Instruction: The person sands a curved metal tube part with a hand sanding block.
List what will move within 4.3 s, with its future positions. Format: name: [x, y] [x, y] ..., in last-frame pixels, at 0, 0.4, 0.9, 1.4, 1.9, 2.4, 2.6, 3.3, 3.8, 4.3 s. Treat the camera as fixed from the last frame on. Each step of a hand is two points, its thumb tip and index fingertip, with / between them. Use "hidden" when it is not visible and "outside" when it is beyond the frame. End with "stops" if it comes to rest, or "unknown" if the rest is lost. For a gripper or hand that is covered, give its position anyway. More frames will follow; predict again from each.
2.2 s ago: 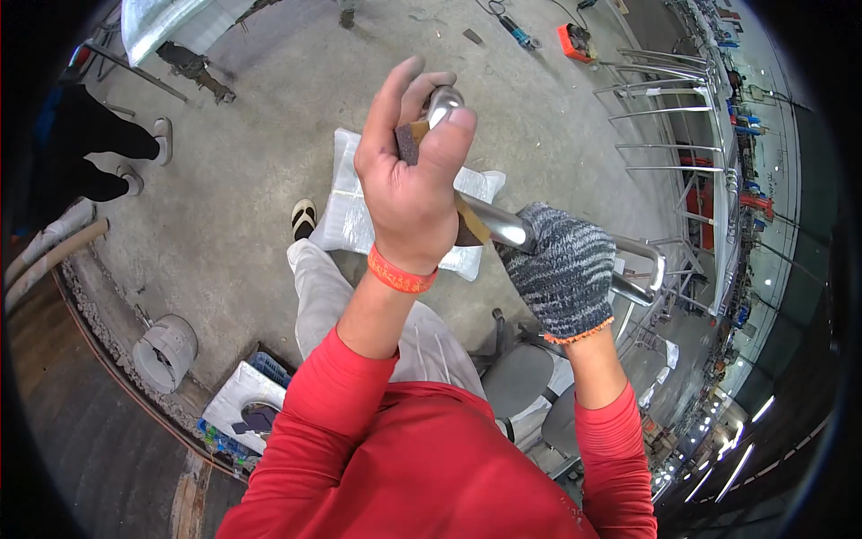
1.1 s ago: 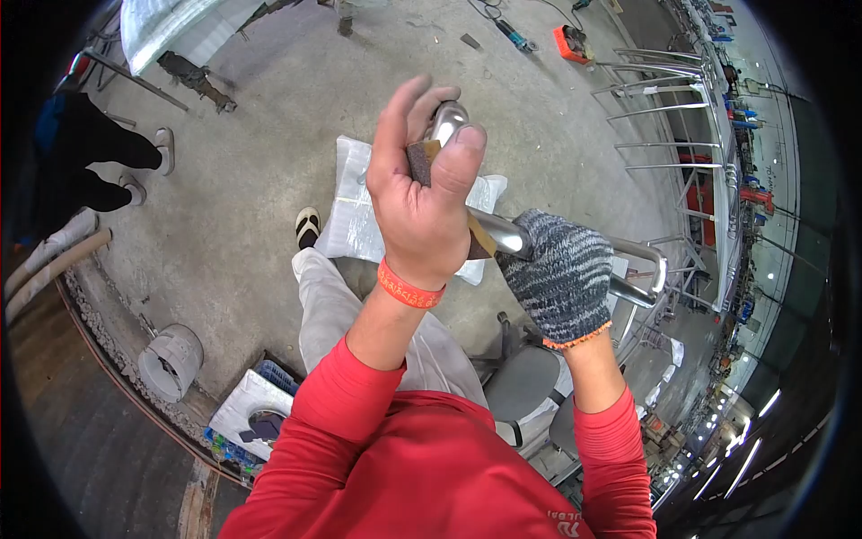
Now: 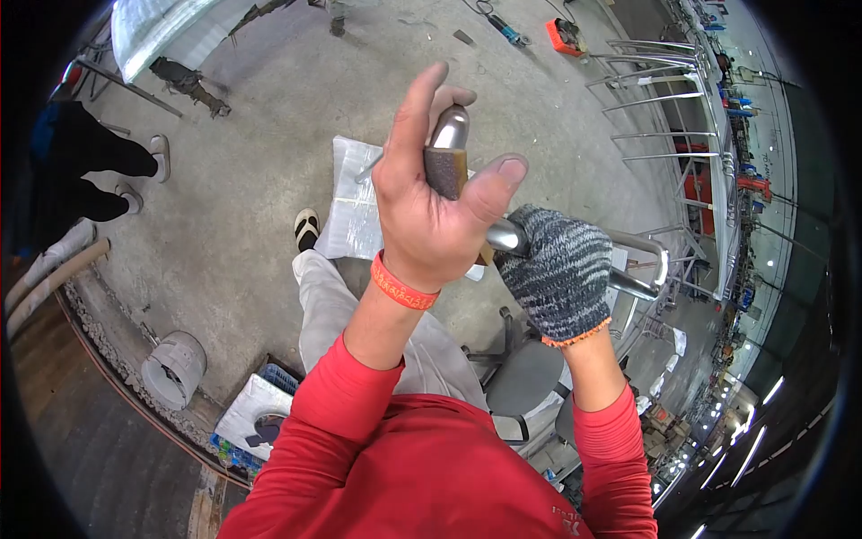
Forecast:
curved shiny metal tube frame: [519, 240] [510, 238] [513, 240] [504, 260] [517, 243] [528, 237] [529, 234] [538, 222] [536, 222] [548, 227]
brown and yellow sanding block: [455, 189] [435, 164] [440, 179] [451, 147] [342, 257] [425, 116] [431, 128] [460, 291] [440, 121] [444, 209]
left hand: [528, 166]/[444, 69] [450, 78]/[452, 49] [504, 126]/[441, 48] [469, 48]/[450, 71] [330, 228]/[315, 181] [400, 127]/[427, 86] [402, 142]/[428, 114] [443, 263]/[448, 240] [419, 126]/[445, 108] [450, 210]/[462, 186]
right hand: [497, 240]/[518, 229] [489, 244]/[510, 228] [490, 246]/[511, 230] [472, 270]/[496, 245] [477, 248]/[515, 232] [506, 256]/[543, 240] [506, 249]/[544, 235] [511, 241]/[548, 225] [531, 244]/[567, 235] [528, 248]/[566, 235]

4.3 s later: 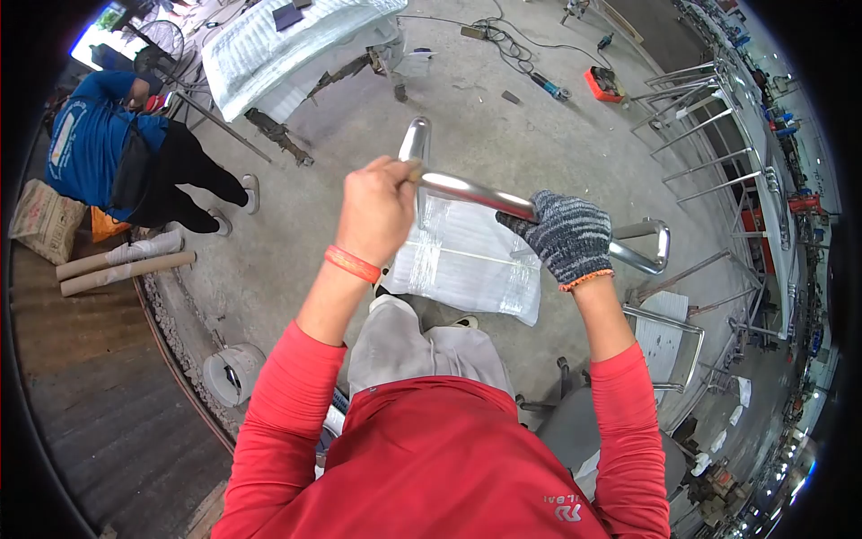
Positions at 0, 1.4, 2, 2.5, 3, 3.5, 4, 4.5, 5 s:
curved shiny metal tube frame: [520, 208] [521, 208] [524, 207] [557, 158] [614, 270] [519, 262] [554, 239] [522, 278] [525, 278]
brown and yellow sanding block: [414, 179] [438, 226] [307, 205] [269, 194] [360, 205] [383, 184] [464, 187] [465, 166] [457, 227]
left hand: [416, 179]/[423, 165] [426, 208]/[429, 196] [328, 212]/[311, 197] [291, 204]/[269, 191] [375, 196]/[361, 175] [403, 153]/[412, 158] [485, 181]/[490, 174] [480, 168]/[497, 154] [443, 242]/[476, 221]
right hand: [501, 222]/[542, 217] [501, 223]/[541, 218] [409, 187]/[436, 178] [558, 180]/[580, 186] [635, 187]/[632, 196] [590, 226]/[587, 235] [617, 266]/[649, 279] [652, 284]/[661, 286] [652, 285]/[663, 285]

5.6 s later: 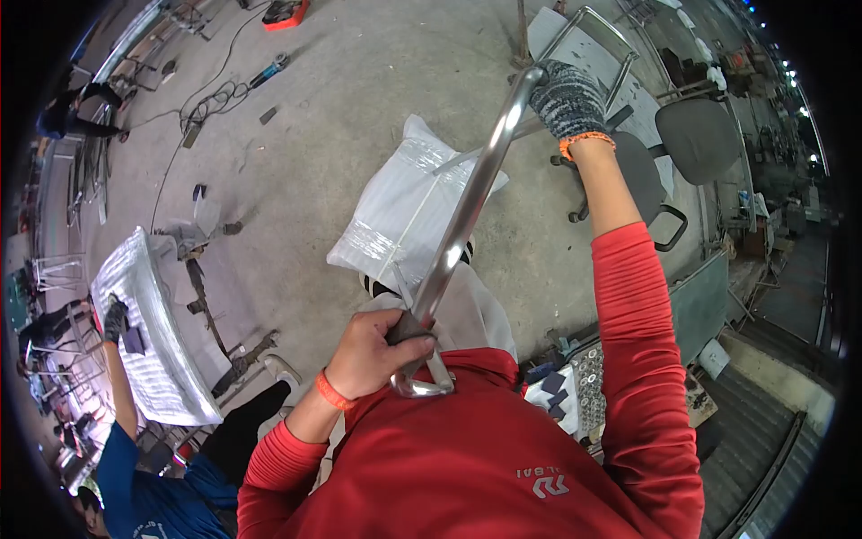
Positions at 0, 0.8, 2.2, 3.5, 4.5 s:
curved shiny metal tube frame: [471, 205] [446, 204] [463, 222] [428, 183] [411, 201]
brown and yellow sanding block: [409, 333] [378, 327] [487, 116] [462, 98] [418, 158]
left hand: [428, 340]/[420, 337] [393, 327]/[399, 321] [488, 92]/[500, 133] [457, 62]/[476, 100] [433, 138]/[428, 170]
right hand: [532, 77]/[541, 77] [506, 66]/[520, 69] [519, 76]/[525, 75] [492, 78]/[499, 62] [486, 71]/[496, 57]

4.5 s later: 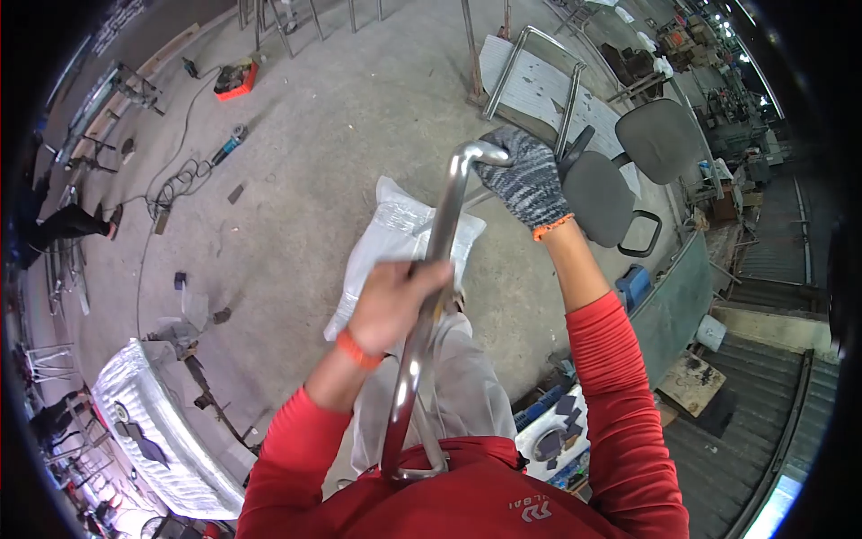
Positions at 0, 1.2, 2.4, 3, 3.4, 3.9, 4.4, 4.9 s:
curved shiny metal tube frame: [426, 313] [431, 288] [454, 301] [467, 319] [468, 312] [453, 321] [426, 318] [412, 298]
brown and yellow sanding block: [434, 283] [427, 396] [511, 260] [493, 340] [453, 409] [479, 226] [308, 445] [392, 397]
left hand: [447, 264]/[443, 291] [452, 387]/[425, 389] [528, 239]/[526, 254] [501, 302]/[508, 318] [463, 391]/[468, 395] [485, 205]/[483, 211] [303, 446]/[304, 392] [413, 414]/[378, 359]
right hand: [476, 163]/[484, 144] [492, 158]/[500, 145] [533, 188]/[538, 175] [541, 192]/[543, 183] [529, 185]/[539, 172] [512, 176]/[522, 159] [483, 156]/[493, 151] [479, 163]/[490, 153]

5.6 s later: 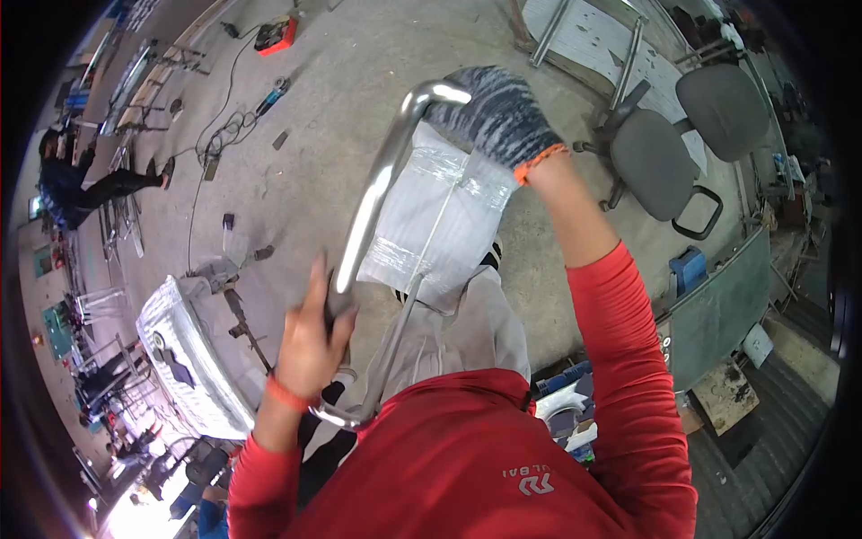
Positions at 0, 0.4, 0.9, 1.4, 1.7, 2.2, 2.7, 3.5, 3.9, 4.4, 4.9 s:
curved shiny metal tube frame: [360, 236] [353, 264] [361, 279] [417, 273] [432, 263] [434, 261] [435, 276] [423, 268] [423, 268] [432, 260] [406, 264]
brown and yellow sanding block: [335, 307] [396, 188] [421, 156] [281, 328] [295, 357] [329, 370] [414, 210] [375, 328] [457, 164] [388, 303] [334, 372]
left hand: [355, 288]/[324, 225] [402, 185]/[373, 133] [422, 141]/[390, 89] [270, 303]/[270, 311] [306, 360]/[291, 358] [337, 375]/[336, 362] [422, 203]/[408, 227] [387, 310]/[390, 316] [456, 136]/[454, 178] [393, 282]/[390, 288] [341, 365]/[334, 362]
right hand: [423, 112]/[445, 93] [428, 117]/[450, 99] [442, 123]/[459, 99] [470, 108]/[485, 87] [469, 103]/[482, 84] [489, 108]/[499, 90] [503, 114]/[512, 100] [491, 125]/[507, 111] [499, 123]/[509, 112] [484, 117]/[506, 107] [465, 108]/[483, 95]

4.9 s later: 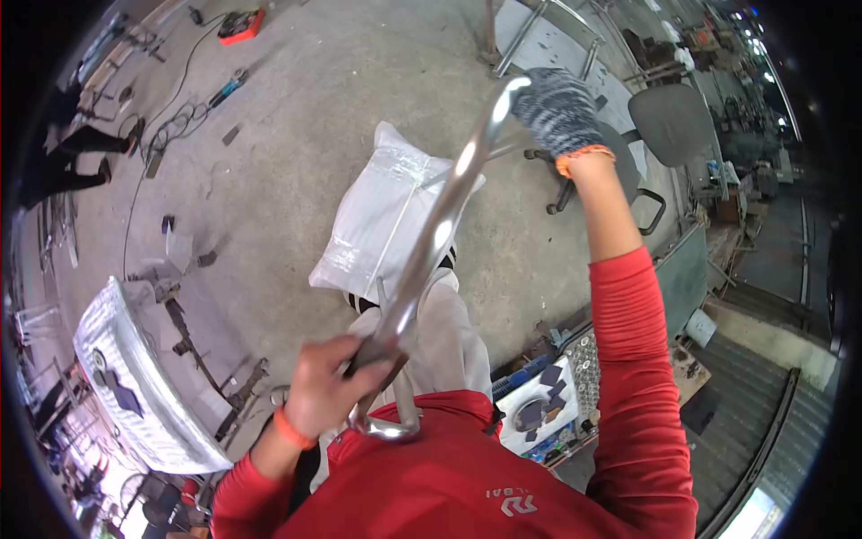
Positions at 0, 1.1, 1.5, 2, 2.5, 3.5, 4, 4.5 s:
curved shiny metal tube frame: [432, 243] [398, 227] [408, 221] [397, 223] [415, 236] [498, 307] [441, 281] [410, 288]
brown and yellow sanding block: [377, 364] [485, 129] [396, 334] [419, 316] [474, 123] [494, 469] [451, 494] [401, 481]
left hand: [390, 353]/[374, 353] [494, 117]/[461, 135] [414, 308]/[392, 307] [445, 290]/[414, 296] [487, 129]/[449, 135] [487, 486]/[474, 470] [450, 510]/[420, 501] [382, 490]/[368, 478]
right hand: [516, 95]/[527, 88] [508, 91]/[512, 87] [524, 94]/[520, 95] [515, 97]/[511, 97] [524, 101]/[515, 95] [431, 388]/[421, 359] [439, 301]/[439, 264] [407, 314]/[409, 275]

